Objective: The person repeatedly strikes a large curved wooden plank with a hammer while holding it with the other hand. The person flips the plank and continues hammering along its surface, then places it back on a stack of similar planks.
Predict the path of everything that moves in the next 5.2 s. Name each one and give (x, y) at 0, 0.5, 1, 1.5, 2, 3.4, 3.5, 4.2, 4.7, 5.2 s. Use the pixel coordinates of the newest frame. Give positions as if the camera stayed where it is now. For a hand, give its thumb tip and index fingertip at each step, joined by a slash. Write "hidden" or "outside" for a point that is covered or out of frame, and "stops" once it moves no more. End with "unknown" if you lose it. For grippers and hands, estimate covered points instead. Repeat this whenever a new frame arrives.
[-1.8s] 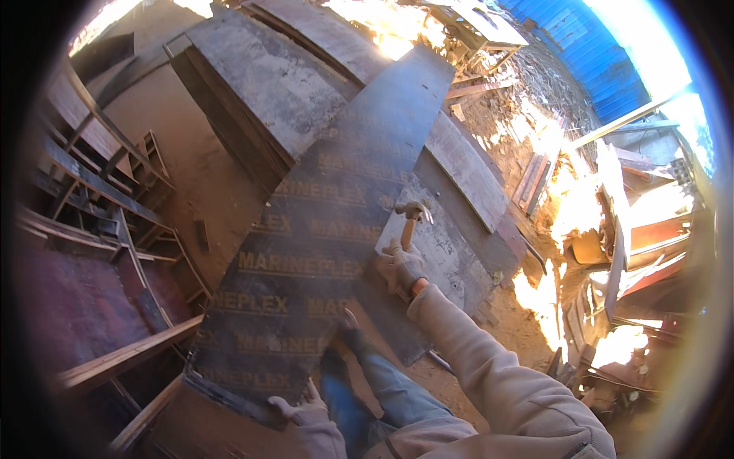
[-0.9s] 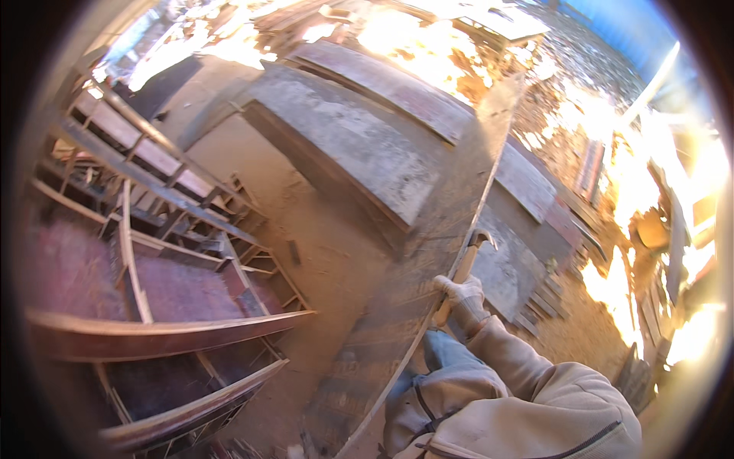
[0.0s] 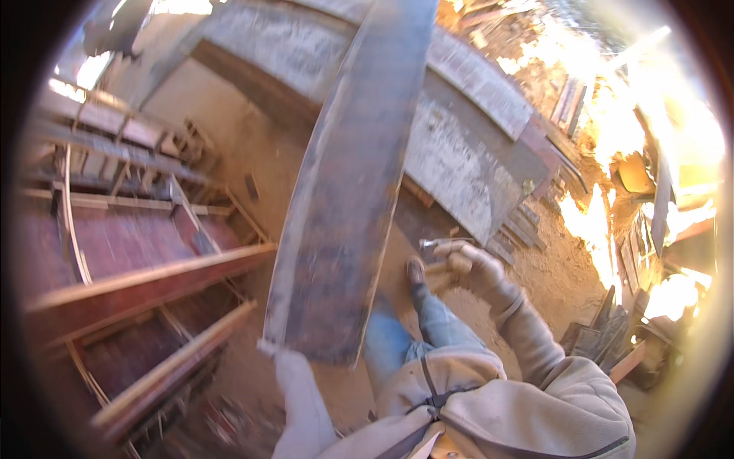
long curved dark plywood plank: (358, 161) (425, 168) (432, 169) (427, 167) (434, 181) (433, 151) (432, 148) (430, 152) (435, 152) (438, 160)
claw hammer with wooden handle: (442, 258) (465, 253) (406, 282) hidden hidden (438, 205) (427, 174) (424, 169) (447, 265) (397, 149)
left hand: (266, 338)/(281, 322) (373, 314)/(381, 307) (377, 301)/(391, 304) (376, 300)/(390, 309) (365, 300)/(374, 305) (397, 279)/(390, 285) (398, 283)/(390, 290) (397, 282)/(389, 289) (396, 278)/(388, 285) (402, 280)/(397, 288)
right hand: (462, 253)/(439, 251) (461, 271)/(467, 257) (397, 255)/(407, 276) (336, 262)/(355, 275) (400, 296)/(402, 293) (462, 160)/(463, 176) (440, 128)/(440, 141) (422, 110)/(420, 120) (458, 229)/(453, 237) (374, 99)/(376, 108)

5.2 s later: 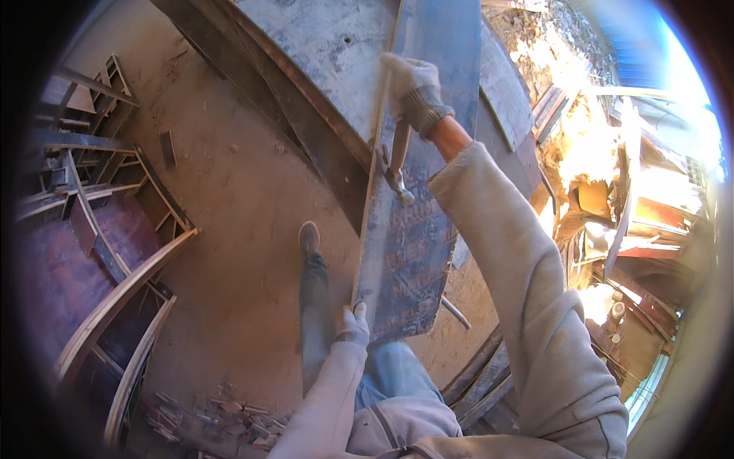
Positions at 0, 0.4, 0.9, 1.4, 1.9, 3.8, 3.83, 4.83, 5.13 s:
long curved dark plywood plank: (422, 155) (432, 114) (408, 131) (372, 156) (371, 138) (444, 148) (434, 155) (409, 100) (409, 100)
claw hammer with wooden handle: (399, 149) (404, 190) (452, 303) (491, 356) (511, 375) (472, 320) (461, 322) (508, 393) (493, 366)
left hand: (362, 303)/(350, 307) (366, 316)/(349, 317) (354, 322)/(333, 314) (340, 331)/(311, 311) (341, 333)/(316, 314) (404, 418)/(395, 411) (393, 417)/(385, 410) (332, 333)/(317, 314) (469, 344)/(466, 325)
right hand: (387, 63)/(381, 76) (409, 176)/(412, 201) (475, 260)/(472, 278) (521, 322)/(515, 342) (540, 342)/(530, 362) (460, 335)/(458, 322) (449, 335)/(449, 324) (533, 374)/(520, 381) (550, 357)/(538, 345)

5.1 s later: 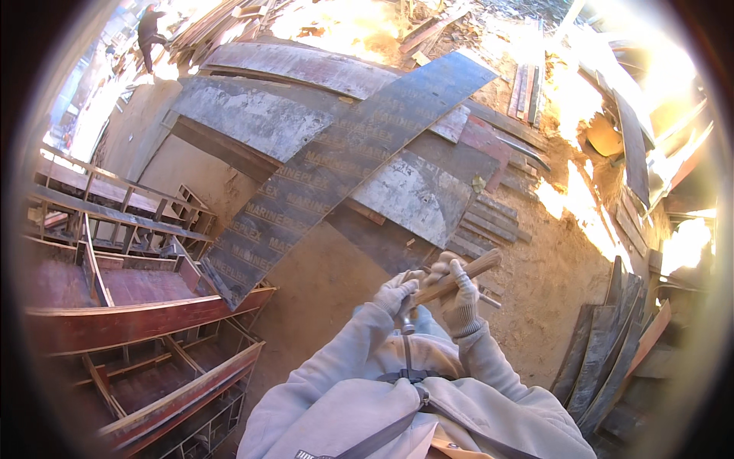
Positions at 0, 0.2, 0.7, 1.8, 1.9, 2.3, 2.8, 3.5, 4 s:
long curved dark plywood plank: (342, 157) (342, 157) (342, 157) (411, 151) (419, 167) (401, 176) (386, 198) (387, 202) (381, 193)
claw hammer with wooden handle: (434, 291) (421, 280) (442, 177) (463, 173) (474, 194) (476, 217) (424, 193) (430, 211) (441, 239)
left hand: (413, 280)/(417, 271) (403, 280)/(406, 268) (293, 249)/(317, 265) (271, 258)/(280, 267) (268, 254)/(276, 262) (266, 218)/(271, 224) (287, 211)/(292, 224) stops
right hand: (465, 259)/(451, 254) (445, 266)/(455, 235) (430, 182)/(432, 193) (443, 173)/(448, 173) (453, 192)/(459, 193) (461, 213)/(463, 216) (422, 199)/(432, 208) (427, 216)/(437, 225) (435, 236)/(442, 239)

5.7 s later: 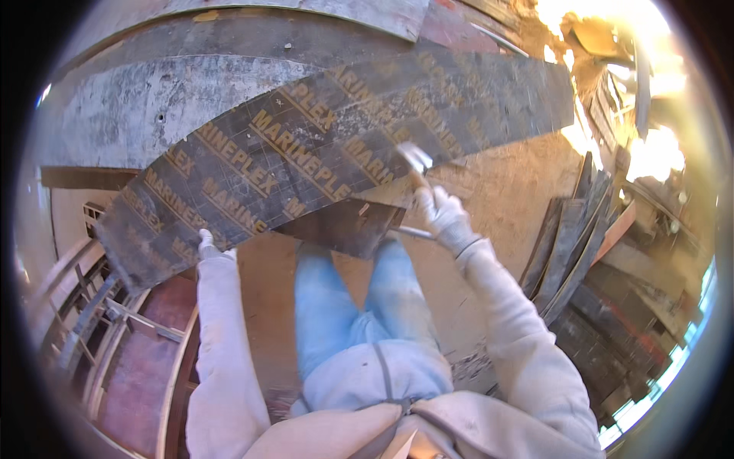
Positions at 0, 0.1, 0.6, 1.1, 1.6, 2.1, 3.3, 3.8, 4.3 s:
long curved dark plywood plank: (321, 143) (321, 144) (316, 144) (314, 143) (314, 147) (330, 144) (308, 121) (384, 149) (393, 154)
claw hammer with wooden handle: (420, 181) (420, 175) (459, 169) (420, 184) (437, 187) (491, 186) (407, 208) (466, 214) (438, 216)
left hand: (200, 228)/(213, 225) (200, 230)/(213, 226) (200, 224)/(213, 223) (202, 226)/(217, 227) (202, 232)/(220, 224) (200, 232)/(215, 223) (125, 159)/(111, 174) (359, 114)/(340, 87) (356, 116)/(338, 89)
right hand: (429, 194)/(435, 197) (426, 199)/(437, 205) (443, 194)/(446, 194) (422, 195)/(436, 199) (430, 193)/(434, 188) (473, 188)/(471, 194) (389, 217)/(386, 221) (459, 220)/(460, 228) (434, 224)/(434, 236)

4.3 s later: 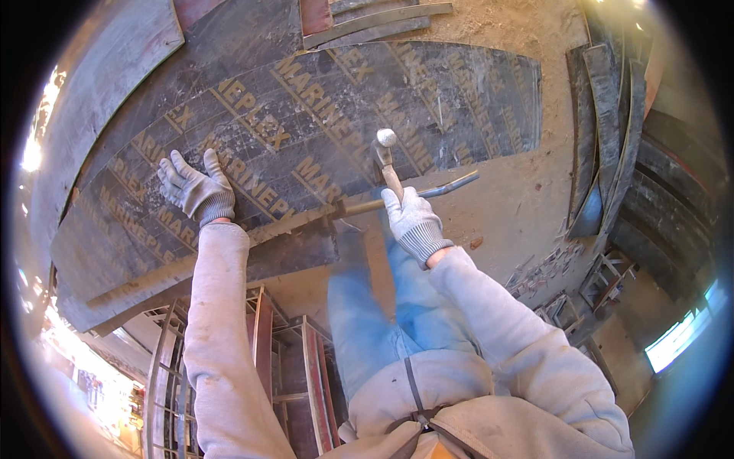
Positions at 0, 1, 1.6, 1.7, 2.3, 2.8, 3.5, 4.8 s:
long curved dark plywood plank: (287, 143) (279, 135) (277, 136) (278, 135) (278, 136) (271, 139) (265, 143) (282, 136)
claw hammer with wooden handle: (391, 176) (420, 200) (407, 222) (398, 226) (405, 204) (438, 162) (442, 170) (408, 202)
left hand: (211, 151)/(172, 152) (207, 142)/(169, 142) (209, 142)/(169, 142) (210, 142)/(169, 142) (208, 141)/(167, 139) (212, 139)/(168, 139) (215, 140)/(172, 138) (206, 140)/(166, 138)
right hand: (386, 194)/(401, 203) (419, 228)/(414, 223) (401, 238)/(409, 232) (398, 239)/(405, 235) (401, 227)/(417, 222) (435, 192)/(445, 195) (425, 191)/(437, 189) (398, 216)/(416, 210)

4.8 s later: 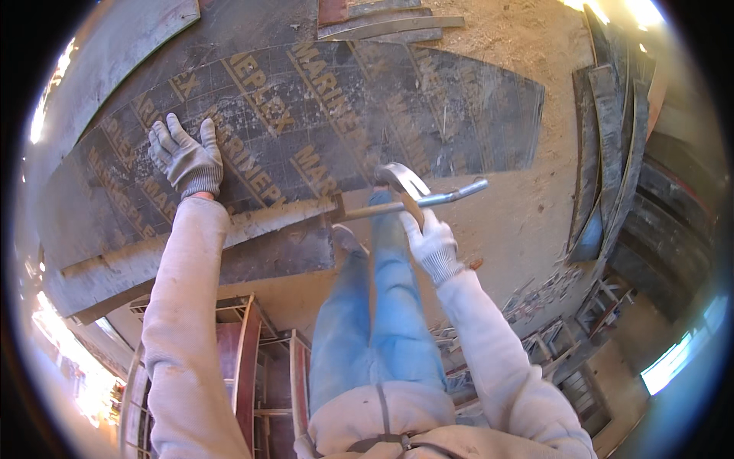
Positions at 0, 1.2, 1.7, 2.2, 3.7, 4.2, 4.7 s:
claw hammer with wooden handle: (412, 204) (418, 167) (415, 165) (406, 133) (415, 174) (412, 186) (398, 121)
right hand: (401, 217)/(420, 214) (408, 193)/(428, 197) (404, 188)/(422, 195) (398, 166)/(420, 170) (402, 187)/(411, 191) (394, 191)/(398, 201) (400, 144)/(404, 180)

